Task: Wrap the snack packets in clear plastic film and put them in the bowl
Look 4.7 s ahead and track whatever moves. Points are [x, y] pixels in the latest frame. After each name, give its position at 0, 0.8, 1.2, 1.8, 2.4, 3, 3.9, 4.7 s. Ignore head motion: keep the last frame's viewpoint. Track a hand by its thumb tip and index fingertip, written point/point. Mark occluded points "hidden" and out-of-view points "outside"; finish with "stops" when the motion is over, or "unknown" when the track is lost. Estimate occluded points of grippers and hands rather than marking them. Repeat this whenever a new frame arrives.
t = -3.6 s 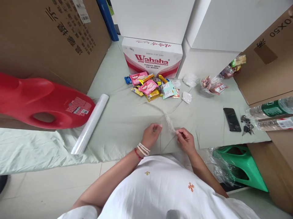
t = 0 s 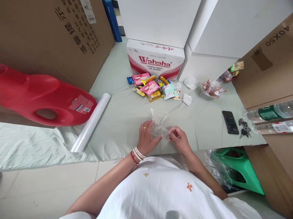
clear plastic film sheet: [160, 127] [157, 124] [155, 128] [166, 134] [158, 126] [166, 127] [164, 129] [164, 129]
pink wafer packet: [150, 88] [150, 88] [150, 88] [150, 88] [150, 88] [150, 88] [148, 86] [163, 123]
left hand: [159, 133]/[155, 126] [142, 133]/[142, 134] [148, 126]/[143, 123] [152, 123]/[156, 123] [132, 122]/[136, 120] [153, 121]/[152, 113] [152, 127]/[153, 118] [148, 125]/[148, 116]
right hand: [168, 132]/[169, 134] [169, 119]/[168, 120] [165, 123]/[163, 125] [176, 122]/[176, 118] [180, 110]/[179, 113] [183, 110]/[182, 114] [149, 90]/[150, 85] [161, 97]/[162, 97]

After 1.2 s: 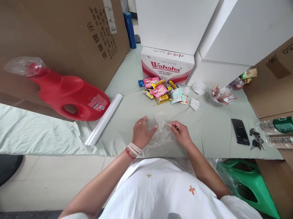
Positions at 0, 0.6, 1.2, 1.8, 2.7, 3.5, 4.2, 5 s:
clear plastic film sheet: [161, 130] [172, 137] [164, 128] [172, 130] [170, 132] stops
pink wafer packet: [159, 91] [159, 91] [159, 91] [159, 91] [157, 89] [170, 125] stops
pink wafer packet: [151, 83] [151, 83] [151, 83] [151, 83] [151, 83] [151, 83] [167, 120] [168, 123]
left hand: [155, 127]/[150, 124] [159, 125]/[162, 125] [141, 122]/[144, 121] [159, 123]/[159, 115] [158, 129]/[159, 120] [155, 127]/[155, 118] [154, 127]/[156, 118] [152, 130]/[153, 119]
right hand: [171, 126]/[170, 127] [182, 126]/[182, 122] [186, 114]/[185, 117] [190, 115]/[189, 118] [158, 93]/[159, 89] [168, 100]/[170, 100] [171, 124]/[164, 113] [171, 132]/[169, 119]

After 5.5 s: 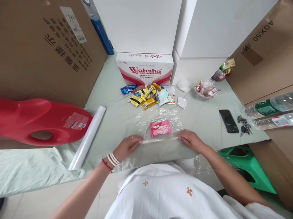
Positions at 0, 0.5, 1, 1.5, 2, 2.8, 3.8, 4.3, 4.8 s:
clear plastic film sheet: [160, 133] [158, 123] [159, 124] [159, 125] [158, 126] [158, 127] [158, 127] [156, 126] [155, 126]
pink wafer packet: [161, 130] [161, 130] [161, 130] [161, 130] [161, 130] [158, 130] [157, 129] [157, 129] [155, 129]
left hand: [141, 141]/[142, 143] [139, 122]/[141, 124] [151, 133]/[158, 127] [155, 132]/[161, 126] [154, 132]/[160, 128] [153, 132]/[157, 131] [141, 120]/[138, 117] [150, 123]/[137, 112] [148, 118]/[147, 118]
right hand: [180, 137]/[177, 138] [176, 118]/[173, 117] [161, 121]/[158, 120] [158, 117]/[157, 118] [158, 126]/[157, 115] [161, 131]/[155, 130] [160, 137]/[155, 134] [160, 129]/[160, 118] [160, 132]/[152, 128]

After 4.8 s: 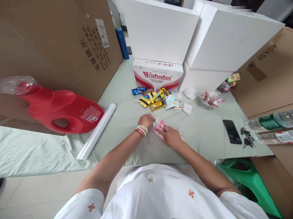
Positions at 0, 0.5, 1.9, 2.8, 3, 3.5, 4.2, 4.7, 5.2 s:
clear plastic film sheet: [159, 128] [163, 129] [172, 129] [208, 100] [214, 95] [212, 95] [216, 97] stops
pink wafer packet: [160, 131] [163, 131] [172, 129] [208, 101] [214, 96] [212, 95] [216, 98] stops
pink wafer packet: [160, 128] [163, 128] [171, 127] [208, 99] [214, 95] [212, 94] [217, 96] stops
clear plastic film sheet: [187, 109] [187, 109] [187, 109] [187, 109] [187, 109] [187, 109] [187, 110] [183, 119] [177, 132]
left hand: [154, 119]/[153, 120] [165, 126]/[166, 131] [172, 142]/[176, 133] [144, 153]/[147, 149] [144, 153]/[147, 149] [144, 152]/[147, 150] [143, 148]/[147, 147] [156, 143]/[158, 143] [170, 136]/[166, 138]
right hand: [164, 134]/[157, 129] [163, 141]/[157, 135] [178, 130]/[171, 132] unknown

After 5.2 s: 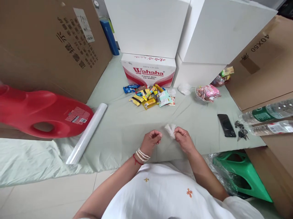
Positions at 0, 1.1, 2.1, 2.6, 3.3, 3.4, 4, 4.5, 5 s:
clear plastic film sheet: [170, 130] [158, 131] [158, 137] [160, 136] [155, 138] [155, 138] [152, 136] [159, 137] [154, 139]
left hand: [163, 134]/[160, 137] [157, 137]/[153, 140] [158, 139]/[158, 142] [163, 136]/[161, 138] [163, 140]/[159, 141] [160, 138]/[156, 140] [130, 138]/[125, 140] [148, 135]/[148, 125] [149, 139]/[149, 127]
right hand: [173, 133]/[175, 135] [161, 132]/[162, 132] [167, 139]/[167, 142] [165, 140]/[166, 137] [160, 133]/[162, 137] [162, 131]/[164, 136] [177, 128]/[177, 132] [185, 131]/[185, 135] [167, 97]/[169, 97]

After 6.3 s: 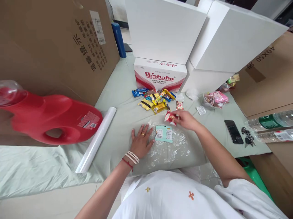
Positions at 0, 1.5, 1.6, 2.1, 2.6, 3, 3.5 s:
clear plastic film sheet: [168, 146] [164, 131] [164, 130] [168, 130] [167, 133] [169, 135] [168, 136]
mint green snack packet: [164, 134] [164, 134] [164, 134] [164, 134] [164, 134] [164, 140] [163, 140]
red snack packet: [171, 118] [168, 132] [168, 132] [168, 132] [168, 132] [167, 133] [167, 134]
left hand: [152, 139]/[153, 129] [144, 130]/[143, 131] [139, 128]/[139, 126] [162, 135]/[167, 131] [162, 136]/[165, 133] [156, 140]/[159, 140] [152, 137]/[150, 136]
right hand: [173, 119]/[171, 117] [180, 127]/[177, 129] [178, 127]/[175, 129] [172, 121]/[172, 121] [166, 125]/[165, 125] [168, 140]/[163, 139] [168, 143]/[158, 140]

